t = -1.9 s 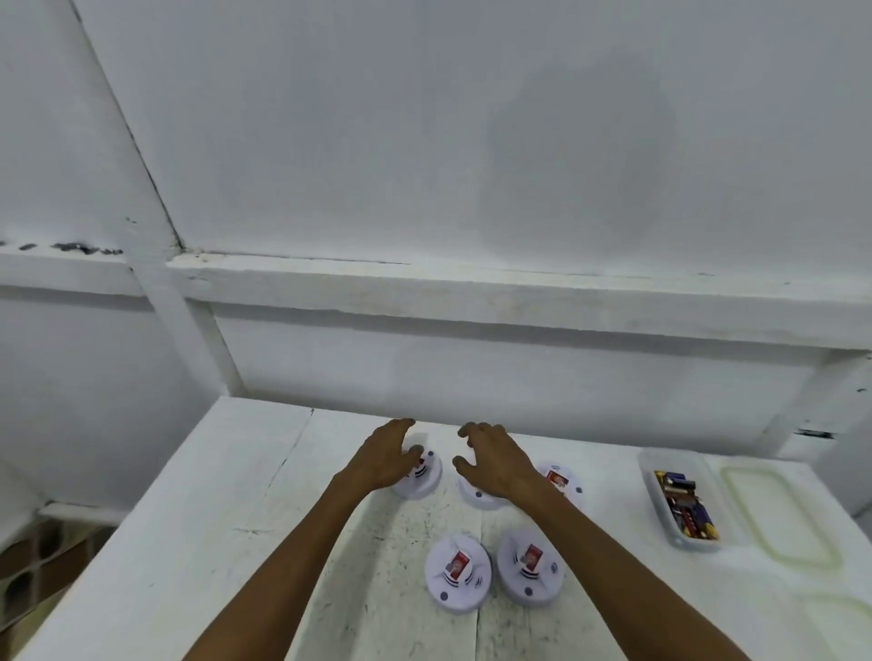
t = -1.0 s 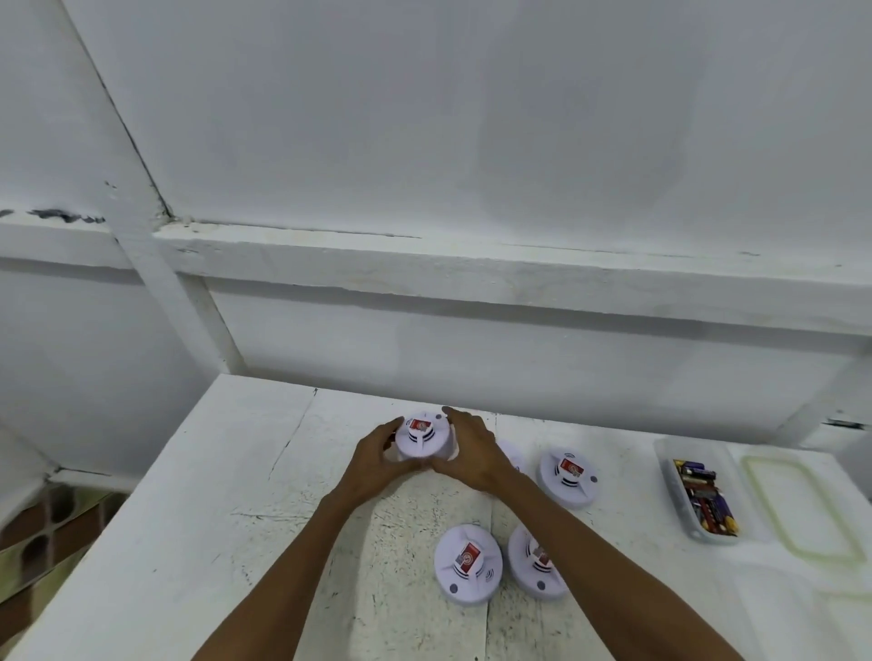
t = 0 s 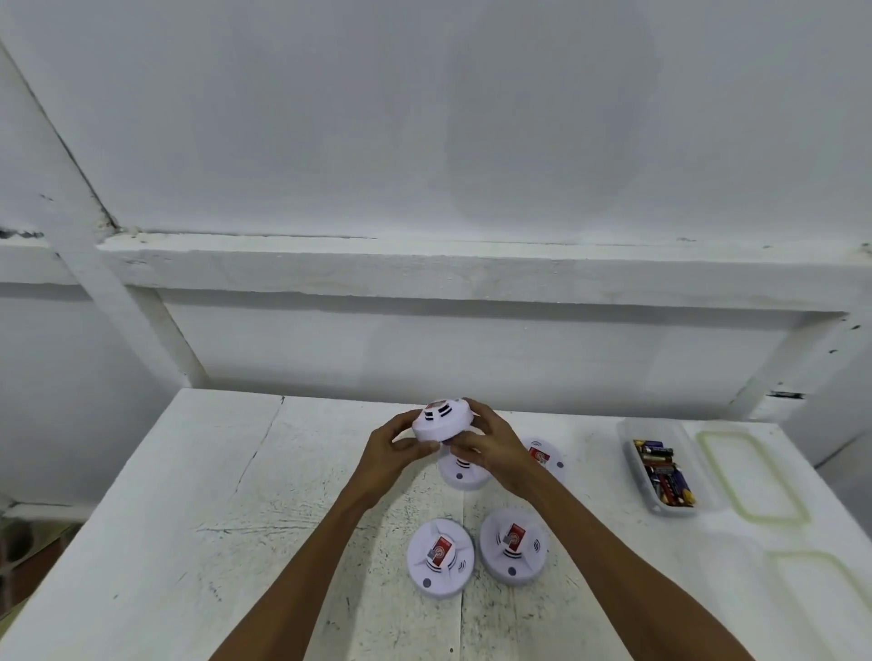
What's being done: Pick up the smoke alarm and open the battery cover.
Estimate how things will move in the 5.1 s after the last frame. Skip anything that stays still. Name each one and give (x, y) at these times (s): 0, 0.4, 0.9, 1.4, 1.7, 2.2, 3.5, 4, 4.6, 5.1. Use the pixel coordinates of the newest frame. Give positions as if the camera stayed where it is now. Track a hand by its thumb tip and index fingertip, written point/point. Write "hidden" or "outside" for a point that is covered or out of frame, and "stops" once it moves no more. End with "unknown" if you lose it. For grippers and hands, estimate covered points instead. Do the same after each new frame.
round white smoke alarm: (443, 420) (453, 429) (469, 442) (482, 457) (474, 454) (469, 457) (478, 474) (508, 529) (534, 565) (529, 571)
white battery cover plate: hidden (453, 430) (470, 440) (483, 455) (476, 452) (471, 455) (480, 468) (512, 524) (540, 562) (535, 570)
left hand: (435, 444)/(428, 415) (427, 416)/(441, 425) (441, 427)/(468, 433) (460, 443)/(485, 443) (453, 443)/(480, 441) (442, 436)/(476, 441) (453, 451)/(485, 455) (481, 501)/(519, 501) (498, 528)/(534, 531) (500, 540)/(530, 539)
right hand: (453, 436)/(455, 405) (470, 422)/(474, 421) (486, 434)/(488, 429) (485, 449)/(495, 424) (468, 456)/(490, 418) (462, 465)/(475, 428) (475, 491)/(487, 451) (501, 550)/(508, 490) (526, 586)/(541, 534) (523, 596)/(529, 538)

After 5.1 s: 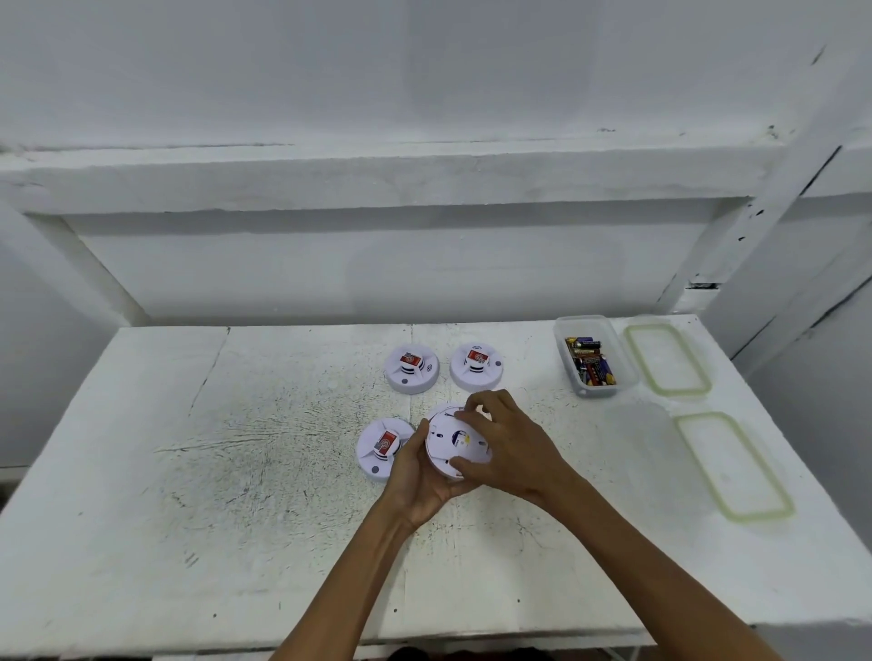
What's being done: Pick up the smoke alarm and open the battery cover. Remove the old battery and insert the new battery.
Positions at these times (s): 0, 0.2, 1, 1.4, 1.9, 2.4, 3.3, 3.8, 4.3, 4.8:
round white smoke alarm: (456, 442) (455, 445) (455, 435) (444, 431) (454, 433) (457, 431) (455, 414) (461, 420) (463, 422) (468, 416)
white battery cover plate: (461, 439) (459, 440) (460, 431) (507, 391) (516, 442) (523, 438) (524, 459) (525, 471) stops
blue and yellow battery: hidden hidden hidden (433, 424) (443, 427) (447, 423) (451, 408) (456, 414) (458, 416) (465, 408)
blue and yellow battery: hidden hidden hidden (423, 420) (435, 423) (438, 421) (442, 407) (447, 412) (450, 414) (457, 409)
left hand: (435, 423)/(464, 423) (435, 423)/(466, 425) (427, 413)/(461, 417) (414, 414)/(449, 418) (430, 415)/(463, 418) (433, 412)/(466, 414) (434, 401)/(469, 396) (441, 405)/(472, 403) (438, 408)/(477, 405) (446, 401)/(481, 400)
right hand: (452, 463)/(459, 419) (450, 464)/(464, 426) (449, 451)/(468, 415) (491, 405)/(519, 395) (499, 454)/(535, 439) (510, 426)/(534, 420) (454, 416)/(459, 391) (465, 391)/(466, 389) (463, 391)/(470, 392) (467, 387)/(474, 386)

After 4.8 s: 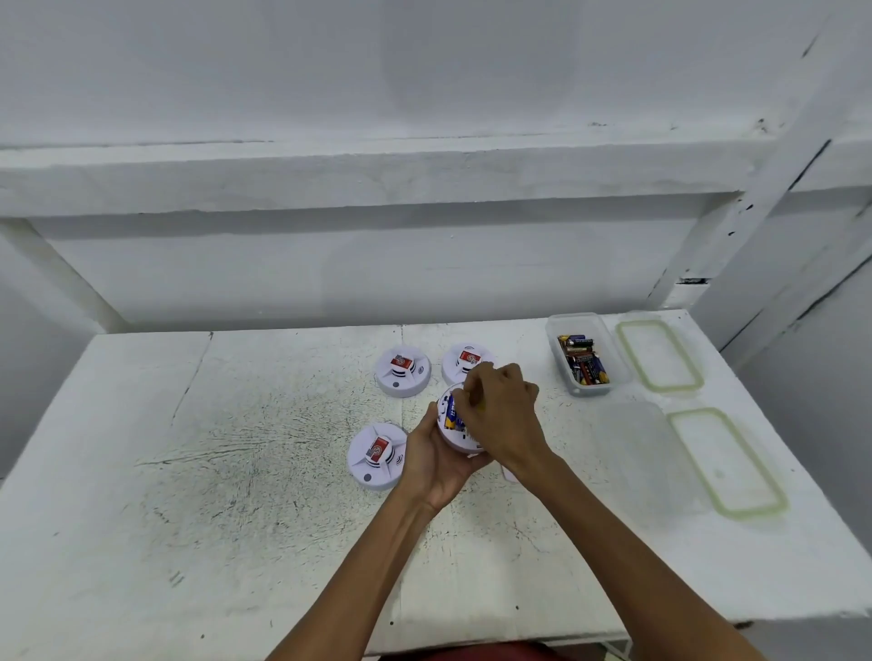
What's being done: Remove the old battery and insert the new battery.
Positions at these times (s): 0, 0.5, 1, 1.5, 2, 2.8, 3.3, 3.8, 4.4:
round white smoke alarm: (462, 420) (516, 418) (533, 420) (528, 421) (513, 416) (511, 420) (490, 425) (485, 418) (496, 432)
blue and yellow battery: (459, 413) (581, 393) (615, 433) stops
blue and yellow battery: (451, 413) (496, 407) (511, 409) (508, 408) (504, 408) hidden hidden (482, 401) hidden
left hand: (439, 405)/(475, 403) (491, 398)/(522, 404) (509, 400)/(541, 407) (502, 400)/(537, 406) (496, 400)/(529, 399) (493, 401)/(527, 403) (486, 408)/(512, 402) (480, 401)/(507, 405) (490, 424)/(491, 422)
right hand: (461, 391)/(468, 390) (596, 388)/(593, 386) (633, 432)/(626, 427) (581, 396)/(575, 393) (510, 409)/(512, 403) (501, 400)/(511, 403) (489, 425)/(495, 415) (487, 436)/(479, 417) (492, 401)/(489, 392)

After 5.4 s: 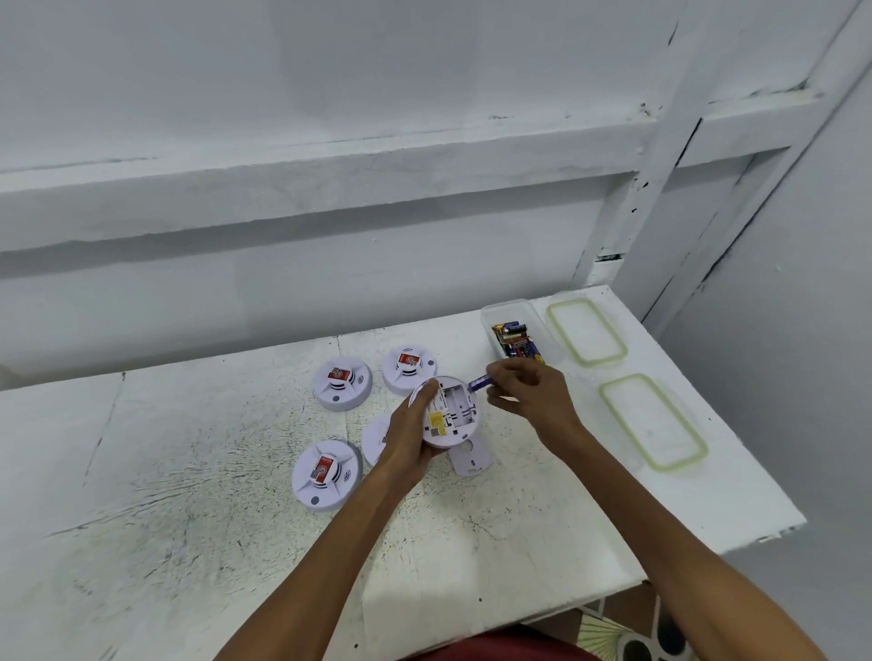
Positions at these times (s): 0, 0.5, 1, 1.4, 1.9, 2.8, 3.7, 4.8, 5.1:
round white smoke alarm: (446, 412) (460, 416) (452, 409) (452, 399) (444, 400) (439, 396) (436, 397) stops
blue and yellow battery: (481, 383) (564, 421) (557, 415) stops
black battery: hidden hidden hidden hidden (515, 346) (457, 372) (446, 386) stops
left hand: (435, 386)/(447, 388) (451, 391)/(464, 395) (443, 384)/(456, 386) (442, 374)/(453, 375) (434, 378)/(446, 376) (429, 370)/(443, 375) (428, 369)/(440, 371) (420, 373)/(434, 373) (421, 371)/(435, 373)
right hand: (495, 369)/(493, 372) (564, 412)/(578, 412) (561, 374)/(564, 376) (528, 354)/(517, 350) (517, 359)/(518, 351) (456, 358)/(471, 350) (441, 384)/(450, 381) (509, 353)/(505, 340) (514, 344)/(507, 329)

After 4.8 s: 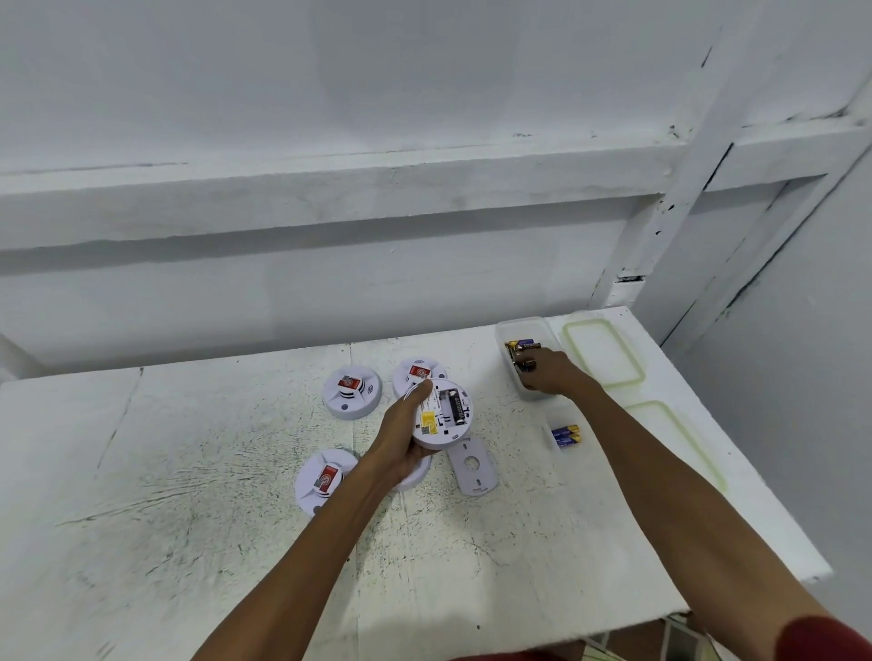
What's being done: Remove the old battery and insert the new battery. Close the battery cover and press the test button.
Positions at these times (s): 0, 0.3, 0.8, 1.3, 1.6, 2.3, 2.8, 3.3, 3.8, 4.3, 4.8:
round white smoke alarm: (440, 413) (440, 411) (444, 407) (430, 406) (430, 408) (426, 403) (416, 405) (421, 409) (418, 408) stops
white battery cover plate: (471, 465) (471, 465) (471, 465) (471, 465) (471, 465) (471, 465) (471, 465) (464, 470) (476, 437) (450, 398) (437, 408)
black battery: (456, 406) (457, 404) (462, 401) (447, 391) (449, 394) (441, 395) (432, 394) (439, 397) (435, 396) (427, 383) (419, 377)
black battery: hidden (525, 355) (466, 371) (438, 394) (437, 396) (432, 399) (424, 397) (431, 399) (426, 399) (420, 389) (413, 383)
left hand: (430, 388)/(444, 389) (430, 386)/(445, 388) (434, 381)/(450, 385) (422, 380)/(442, 387) (423, 380)/(438, 386) (417, 379)/(432, 381) (430, 403)/(426, 392) (433, 400)/(433, 391) (399, 387)/(425, 388) (396, 389)/(428, 383) (400, 394)/(426, 380)
right hand: (522, 372)/(517, 358) (527, 363)/(520, 348) (477, 362)/(475, 365) (443, 414)/(438, 401) (437, 410)/(441, 383) (438, 397)/(438, 376) (469, 407)/(464, 413) (441, 479)/(474, 437) (480, 415)/(479, 403) (468, 383)/(471, 376) (447, 386)/(453, 380)

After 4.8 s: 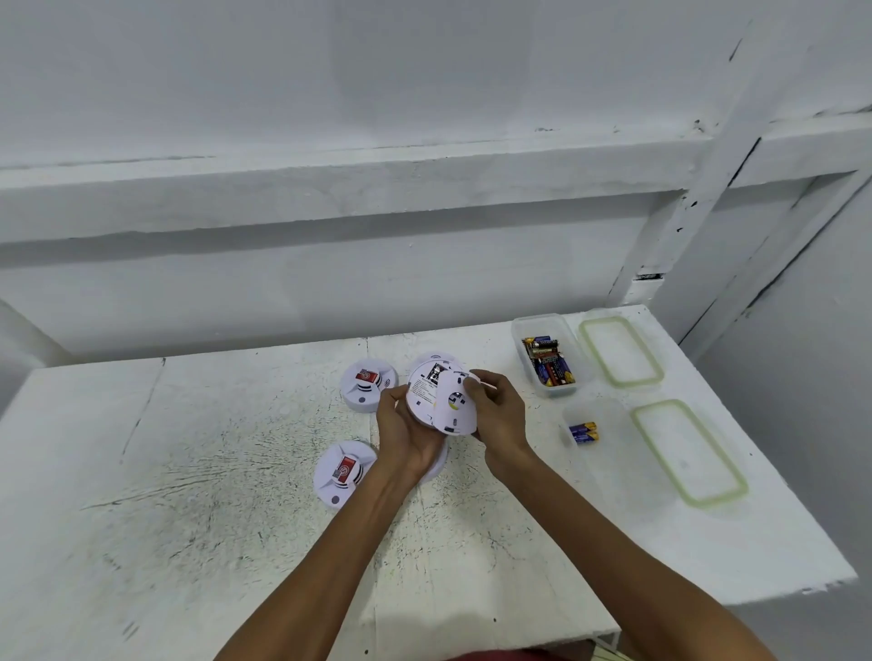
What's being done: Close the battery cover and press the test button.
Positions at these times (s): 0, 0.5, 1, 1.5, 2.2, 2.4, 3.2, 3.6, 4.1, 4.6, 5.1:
white battery cover plate: (456, 401) (465, 398) (459, 403) (455, 400) (453, 403) (453, 399) (450, 397) (439, 397) (430, 397) stops
left hand: (419, 387)/(444, 374) (429, 399)/(448, 388) (454, 395)/(452, 378) (443, 388)/(442, 372) (442, 394)/(441, 373) (443, 390)/(439, 368) (442, 390)/(440, 372) (410, 376)/(448, 379) (410, 380)/(444, 374) (414, 392)/(445, 384) (412, 387)/(445, 380)
right hand: (466, 380)/(471, 375) (475, 376)/(478, 370) (468, 380)/(471, 372) (462, 381)/(463, 373) (461, 386)/(467, 371) (460, 385)/(466, 368) (453, 391)/(476, 374) (434, 420)/(452, 374) (421, 414)/(439, 377) (424, 415)/(444, 385) (425, 427)/(447, 377)

